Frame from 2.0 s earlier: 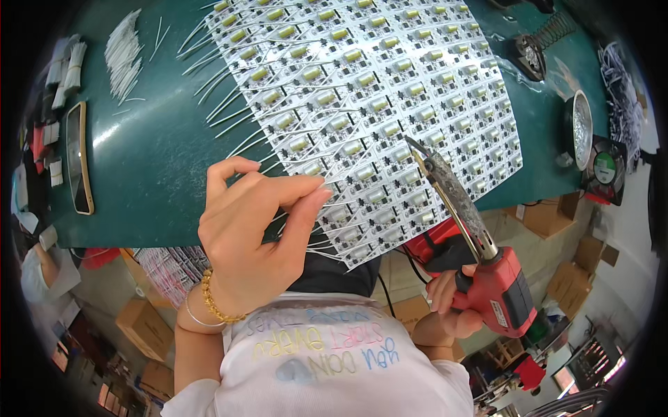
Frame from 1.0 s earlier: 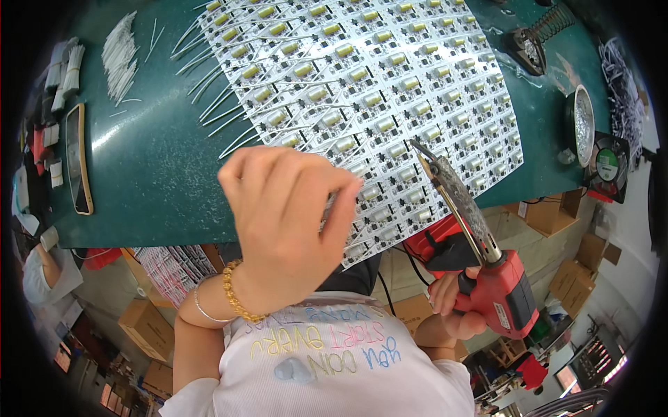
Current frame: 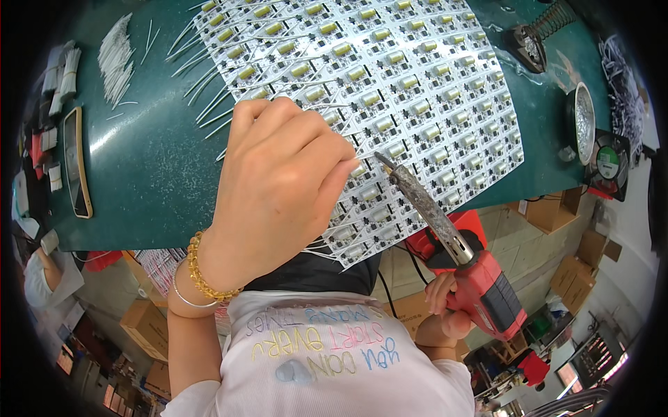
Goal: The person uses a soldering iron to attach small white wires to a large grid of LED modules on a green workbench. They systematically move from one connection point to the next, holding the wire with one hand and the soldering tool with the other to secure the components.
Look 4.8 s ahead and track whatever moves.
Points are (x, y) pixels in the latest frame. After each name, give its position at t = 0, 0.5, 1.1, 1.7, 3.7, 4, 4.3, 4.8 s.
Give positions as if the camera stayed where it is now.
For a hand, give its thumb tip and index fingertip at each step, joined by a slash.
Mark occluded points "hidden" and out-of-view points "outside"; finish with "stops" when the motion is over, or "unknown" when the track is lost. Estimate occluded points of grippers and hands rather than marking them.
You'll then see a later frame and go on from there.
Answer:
red soldering gun: (472, 270) (478, 271) (481, 271) (599, 226) (470, 274) (479, 274) (501, 264) (499, 205)
small bunch of white wires: (360, 157) (362, 157) (364, 157) (357, 159) (373, 175) (372, 176) (368, 182) hidden
left hand: (341, 162)/(337, 161) (344, 162)/(341, 161) (342, 161)/(339, 160) (332, 159)/(332, 157) (355, 180)/(348, 197) (355, 180)/(348, 197) (338, 193)/(332, 207) (132, 81)/(124, 68)
right hand: (466, 334)/(447, 271) (447, 328)/(446, 310) (461, 337)/(447, 292) (576, 245)/(573, 225) (448, 332)/(447, 314) (464, 345)/(452, 299) (475, 324)/(466, 255) (466, 278)/(458, 194)

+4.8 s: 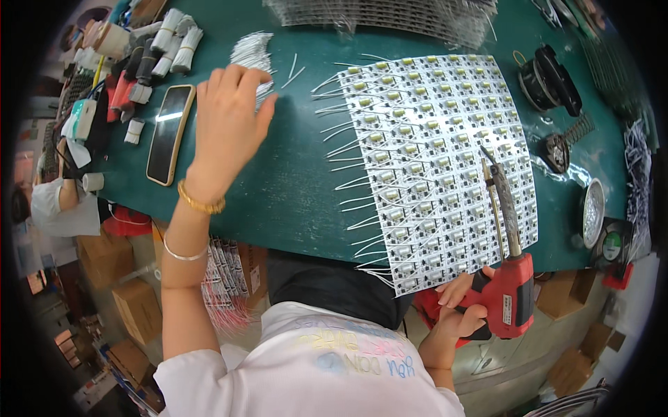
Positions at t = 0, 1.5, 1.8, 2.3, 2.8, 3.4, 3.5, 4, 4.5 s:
red soldering gun: (515, 267) (502, 337) (479, 335) (479, 336) (483, 336) (491, 343) (484, 341) (473, 335) (475, 335)
small bunch of white wires: hidden (421, 223) (420, 226) (419, 226) (419, 225) (434, 239) stops
left hand: (267, 96)/(266, 83) (408, 226)/(406, 226) (405, 229)/(402, 231) unknown
right hand: (484, 316)/(486, 258) (468, 387)/(477, 327) (456, 385)/(460, 330) (457, 382)/(459, 331) (461, 380)/(463, 328) (466, 389)/(466, 332) (463, 387)/(462, 331) (451, 360)/(454, 345) (457, 378)/(459, 331)

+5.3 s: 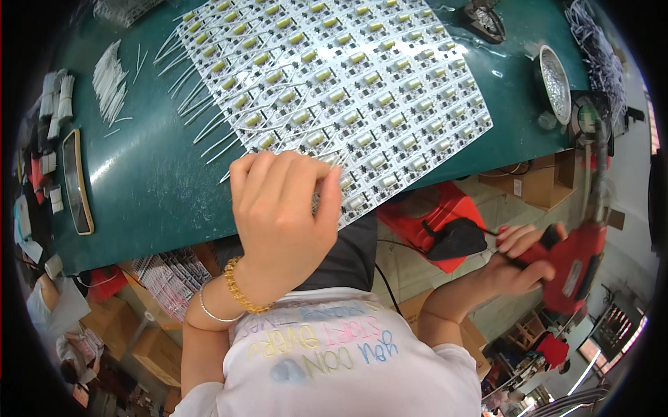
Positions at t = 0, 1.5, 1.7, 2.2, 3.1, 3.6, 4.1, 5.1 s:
red soldering gun: (587, 235) (473, 275) (466, 272) (472, 275) (482, 275) (478, 276) (459, 272) (493, 187)
white LED module panel: (329, 75) (329, 75) (329, 75) (329, 75) (329, 75) (329, 75) (329, 75) (329, 56)
small bunch of white wires: (338, 163) (348, 171) (348, 171) (348, 169) (354, 195) (359, 189) (355, 187) hidden
left hand: (322, 171)/(320, 182) (331, 182)/(327, 182) (331, 178)/(325, 179) (331, 178)/(326, 180) (337, 203)/(331, 207) (342, 200)/(339, 205) (342, 202)/(338, 211) (352, 198)/(344, 203)
right hand: (549, 278)/(558, 217) (465, 339)/(449, 271) (461, 327)/(441, 277) (449, 319)/(443, 277) (472, 332)/(454, 270) (465, 329)/(452, 271) (428, 299)/(431, 285) (446, 237)/(464, 197)

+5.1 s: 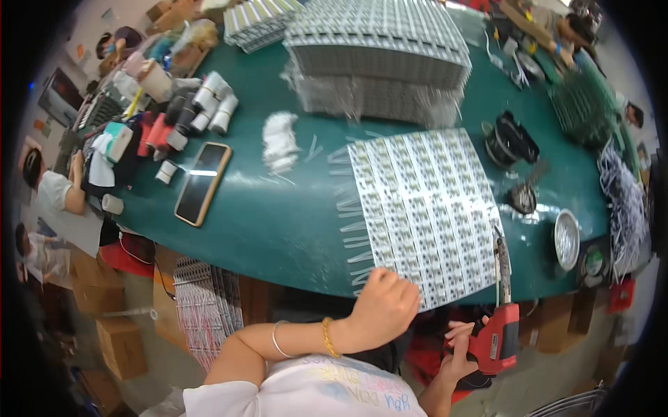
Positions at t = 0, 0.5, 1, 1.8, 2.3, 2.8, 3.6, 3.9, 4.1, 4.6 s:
red soldering gun: (504, 312) (480, 281) (494, 327) (456, 381) (453, 383) (456, 379) (455, 377) (451, 376) (459, 375) (462, 375)
small bunch of white wires: hidden hidden (381, 270) (409, 284) stops
left hand: (414, 302)/(409, 304) (388, 289)/(391, 288) (368, 268)/(369, 268) (400, 286)/(396, 286) (404, 282)/(398, 281) stops
right hand: (465, 341)/(483, 318) (434, 312)/(457, 287) (449, 355)/(471, 324) outside/(438, 384) (408, 413)/(426, 388) (423, 413)/(437, 380) (415, 410)/(436, 376) (412, 408)/(432, 378) (421, 409)/(439, 375) (433, 408)/(441, 372)

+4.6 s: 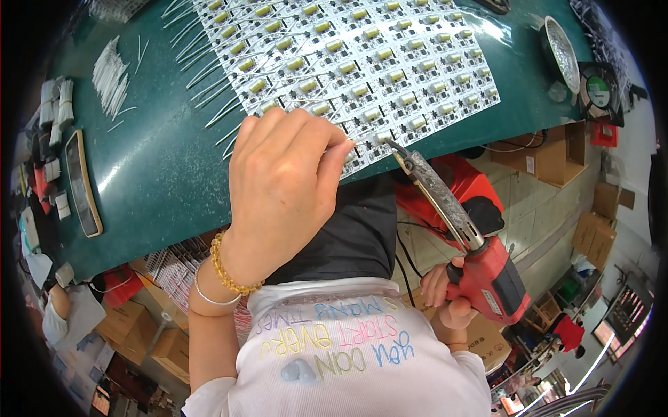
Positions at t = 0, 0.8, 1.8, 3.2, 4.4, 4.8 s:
red soldering gun: (481, 254) (469, 258) (466, 257) (511, 108) (525, 177) (522, 184)
small bunch of white wires: (356, 139) (360, 166) (359, 167) (343, 187) stops
small bunch of white wires: hidden hidden hidden hidden (135, 99) (131, 81)
left hand: (338, 146)/(332, 146) (339, 175)/(339, 184) (340, 176)/(340, 186) (148, 102)/(136, 94) (121, 104)/(120, 101) (139, 109)/(138, 108)
right hand: (458, 314)/(451, 250) (431, 309)/(443, 261) (427, 306)/(431, 277) (473, 171)/(450, 141) (482, 239)/(486, 172) (482, 243)/(484, 181)

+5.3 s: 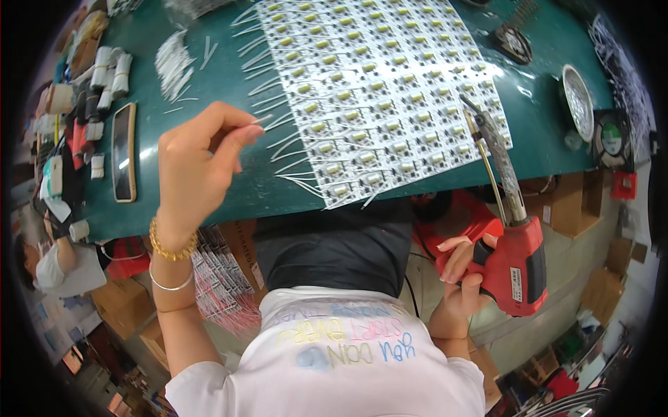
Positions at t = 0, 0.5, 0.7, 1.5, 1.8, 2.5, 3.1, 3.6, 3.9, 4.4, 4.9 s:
red soldering gun: (520, 231) (509, 279) (506, 283) (488, 276) (493, 278) (492, 281) (489, 285) (484, 287) (525, 273) (617, 227) (582, 217)
small bunch of white wires: (260, 121) (404, 158) (410, 154) (409, 156) (407, 155) (412, 173) (413, 172) (413, 171) (410, 172) (401, 176) (400, 169)
left hand: (248, 132)/(249, 129) (383, 159)/(379, 159) (393, 158)/(387, 158) (397, 158)/(390, 156) (396, 158)/(389, 157) (395, 180)/(394, 183) (397, 179)/(396, 181) (397, 179)/(396, 181) (396, 177)/(395, 179) (392, 184)/(390, 184) (380, 172)/(383, 168)
right hand: (478, 283)/(486, 227) (470, 324)/(481, 270) (485, 330)/(482, 274) (449, 327)/(463, 287) (453, 332)/(469, 281) (474, 338)/(470, 280) (448, 328)/(462, 284) (446, 330)/(464, 283) (497, 319)/(503, 259) (586, 253)/(591, 223) (553, 270)/(552, 215)

